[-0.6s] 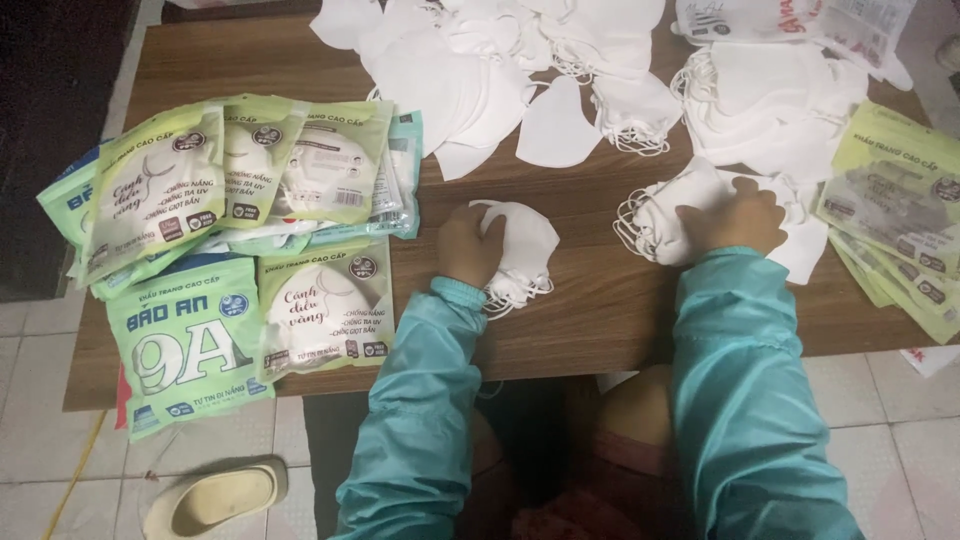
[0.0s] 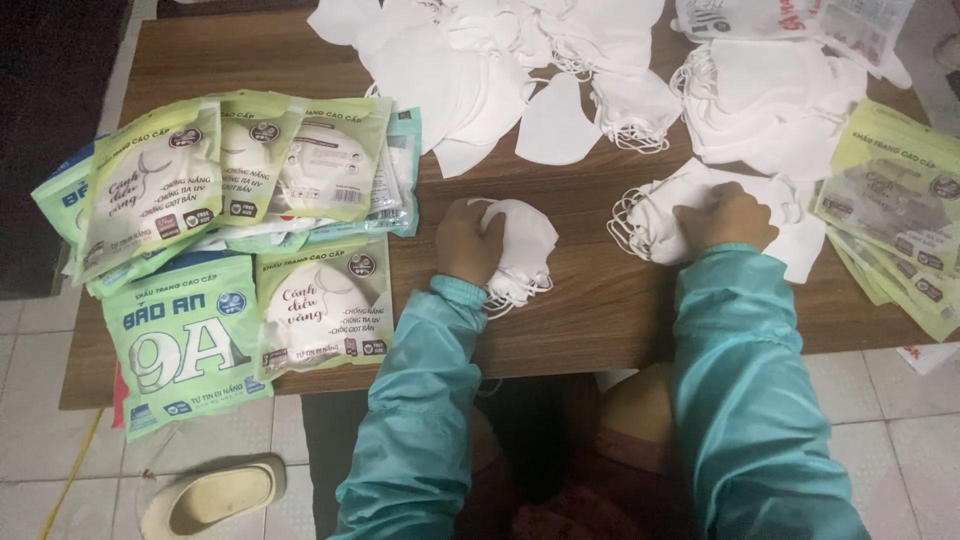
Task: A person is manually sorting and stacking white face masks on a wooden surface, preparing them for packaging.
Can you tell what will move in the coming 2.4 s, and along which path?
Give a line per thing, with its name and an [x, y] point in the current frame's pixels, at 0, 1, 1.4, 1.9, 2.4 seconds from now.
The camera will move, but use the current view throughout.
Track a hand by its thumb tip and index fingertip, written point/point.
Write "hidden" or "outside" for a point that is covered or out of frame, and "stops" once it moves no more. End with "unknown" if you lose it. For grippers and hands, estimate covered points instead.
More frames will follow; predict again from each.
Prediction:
small bunch of white face masks: [666, 213] [567, 252] [558, 252] [658, 214] [658, 215]
left hand: [498, 211]/[485, 204] [501, 202]/[502, 194] [530, 205]/[523, 206] [479, 193]/[490, 186] [487, 195]/[492, 189]
right hand: [680, 211]/[716, 196] [579, 230]/[578, 217] [557, 227]/[560, 215] [658, 216]/[707, 174] [686, 199]/[696, 186]

